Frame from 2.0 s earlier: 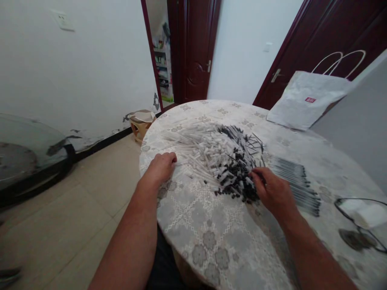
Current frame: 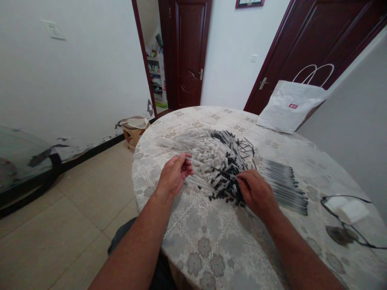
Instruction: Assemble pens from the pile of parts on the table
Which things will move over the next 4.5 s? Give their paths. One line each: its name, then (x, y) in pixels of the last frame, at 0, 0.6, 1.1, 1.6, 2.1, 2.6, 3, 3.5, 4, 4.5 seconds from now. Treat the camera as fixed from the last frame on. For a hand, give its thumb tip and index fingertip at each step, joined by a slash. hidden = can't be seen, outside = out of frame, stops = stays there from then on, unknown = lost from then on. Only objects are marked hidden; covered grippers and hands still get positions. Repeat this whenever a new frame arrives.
translucent pen barrel: (195, 162) (195, 163) (214, 178) (212, 176) (201, 167) (201, 168) (208, 173) stops
thin black-tipped ink refill: (239, 176) (240, 177) (226, 187) hidden hidden hidden hidden hidden hidden hidden
left hand: (187, 153)/(189, 157) (187, 154)/(190, 157) (211, 171)/(214, 175) (216, 175)/(217, 180) (206, 166)/(205, 168) (208, 168)/(206, 168) (214, 174)/(214, 173) (216, 176)/(216, 174) (218, 178)/(219, 176) (219, 178)/(219, 177)
right hand: (240, 180)/(237, 180) (240, 180)/(237, 179) (228, 190)/(228, 188) (242, 178)/(240, 179) (233, 189)/(234, 188) (229, 188)/(230, 189) (228, 182)/(224, 180) (225, 182)/(226, 181) (227, 183)/(226, 180) (228, 185)/(227, 183)

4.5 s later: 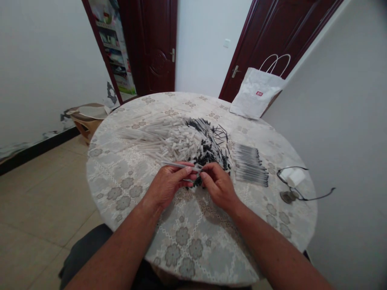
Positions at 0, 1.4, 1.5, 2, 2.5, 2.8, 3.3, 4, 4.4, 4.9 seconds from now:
translucent pen barrel: (183, 167) (186, 169) (185, 169) (188, 164) (199, 158) (197, 158) (197, 157) (188, 163) stops
left hand: (193, 169)/(194, 167) (195, 172)/(197, 171) (196, 172)/(197, 172) (180, 169)/(183, 170) (168, 183)/(172, 179) (169, 182)/(175, 179) (171, 186)/(175, 185) (157, 151)/(157, 148) (163, 154)/(165, 151) (163, 153)/(165, 150)
right hand: (202, 174)/(202, 172) (203, 177)/(203, 183) (204, 176)/(204, 187) (202, 176)/(201, 178) (209, 168)/(207, 166) (209, 168)/(208, 165) (210, 168)/(208, 166) (204, 174)/(202, 171) stops

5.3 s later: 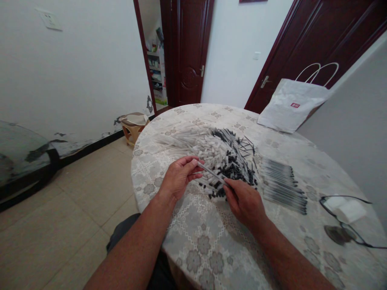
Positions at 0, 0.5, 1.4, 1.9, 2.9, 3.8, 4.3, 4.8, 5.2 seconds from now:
translucent pen barrel: (211, 172) (216, 175) (275, 171) (270, 174) hidden hidden hidden hidden hidden
left hand: (198, 161)/(199, 160) (206, 166)/(207, 165) (209, 170)/(207, 170) (197, 167)/(196, 166) (195, 177)/(197, 177) (193, 179)/(194, 180) (193, 180)/(194, 181) (192, 178)/(194, 180) (196, 167)/(195, 168)
right hand: (226, 189)/(222, 183) (227, 185)/(224, 190) (287, 179)/(282, 176) (285, 182)/(277, 175) (260, 178)/(256, 175) (257, 181)/(251, 179) (255, 180)/(251, 180) (254, 177)/(248, 176) (252, 177)/(247, 176)

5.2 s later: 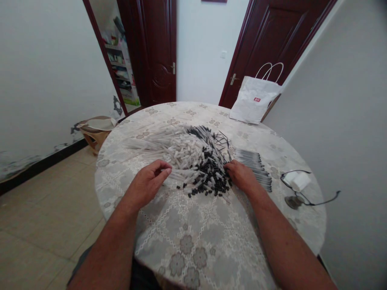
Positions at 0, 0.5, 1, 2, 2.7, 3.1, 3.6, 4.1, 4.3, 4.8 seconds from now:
translucent pen barrel: (180, 172) (181, 164) (186, 166) (199, 166) (197, 170) (197, 177) (180, 167) (173, 167) stops
thin black-tipped ink refill: hidden hidden (232, 163) (226, 161) (225, 169) hidden hidden hidden hidden hidden
left hand: (171, 170)/(171, 171) (173, 162)/(171, 164) (174, 162)/(171, 164) (185, 171)/(181, 169) (185, 171)/(182, 171) (193, 176)/(190, 175) (172, 164)/(175, 166) (177, 166)/(175, 168) stops
right hand: (228, 169)/(224, 169) (230, 172)/(224, 171) (231, 165)/(228, 163) (224, 164)/(224, 163) (238, 157)/(230, 158) (214, 172)/(199, 173) (208, 183)/(207, 184) (194, 200)/(192, 200) (191, 201)/(190, 200) (192, 198)/(192, 199)

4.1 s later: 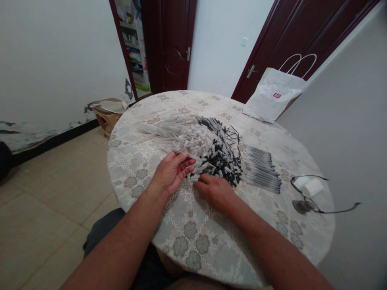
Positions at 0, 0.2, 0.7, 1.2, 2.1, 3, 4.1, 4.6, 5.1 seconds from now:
translucent pen barrel: (184, 155) (184, 154) (185, 157) (190, 159) (193, 160) (194, 162) stops
left hand: (188, 154)/(185, 155) (190, 153)/(186, 156) (189, 152)/(185, 157) (194, 155)/(189, 157) (200, 159)/(194, 159) (204, 164)/(198, 162) stops
right hand: (200, 189)/(198, 189) (197, 190)/(195, 189) (198, 187)/(197, 188) (210, 170)/(208, 167) (209, 171)/(209, 169) (219, 167)/(212, 173) (215, 171)/(213, 179) (214, 174)/(212, 174) (215, 173)/(212, 177)

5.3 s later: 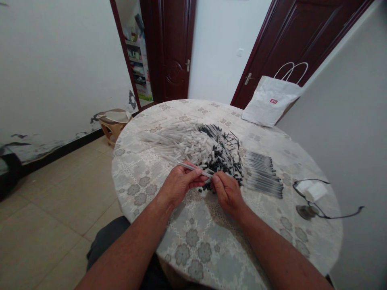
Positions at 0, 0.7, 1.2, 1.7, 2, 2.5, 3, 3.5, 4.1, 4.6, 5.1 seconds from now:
translucent pen barrel: (196, 170) (195, 170) (213, 162) (212, 168) (214, 168) (217, 163) (199, 170) (205, 166) (201, 166) (194, 173) (195, 171)
left hand: (204, 170)/(199, 171) (205, 171)/(200, 172) (188, 171)/(186, 172) (192, 188)/(197, 185) (195, 188)/(196, 188) (193, 181)/(193, 182) (177, 155)/(176, 156) (176, 154)/(177, 152) (184, 160)/(183, 159) (182, 156)/(183, 154) (184, 156)/(183, 157)
right hand: (215, 178)/(213, 186) (214, 179)/(212, 180) (229, 170)/(230, 169) (233, 168)/(230, 167) (233, 167)/(229, 167) (235, 165)/(233, 165) (217, 177)/(217, 174) (221, 174)/(221, 172) (219, 175)/(218, 173) (206, 187)/(201, 179) (207, 183)/(204, 182)

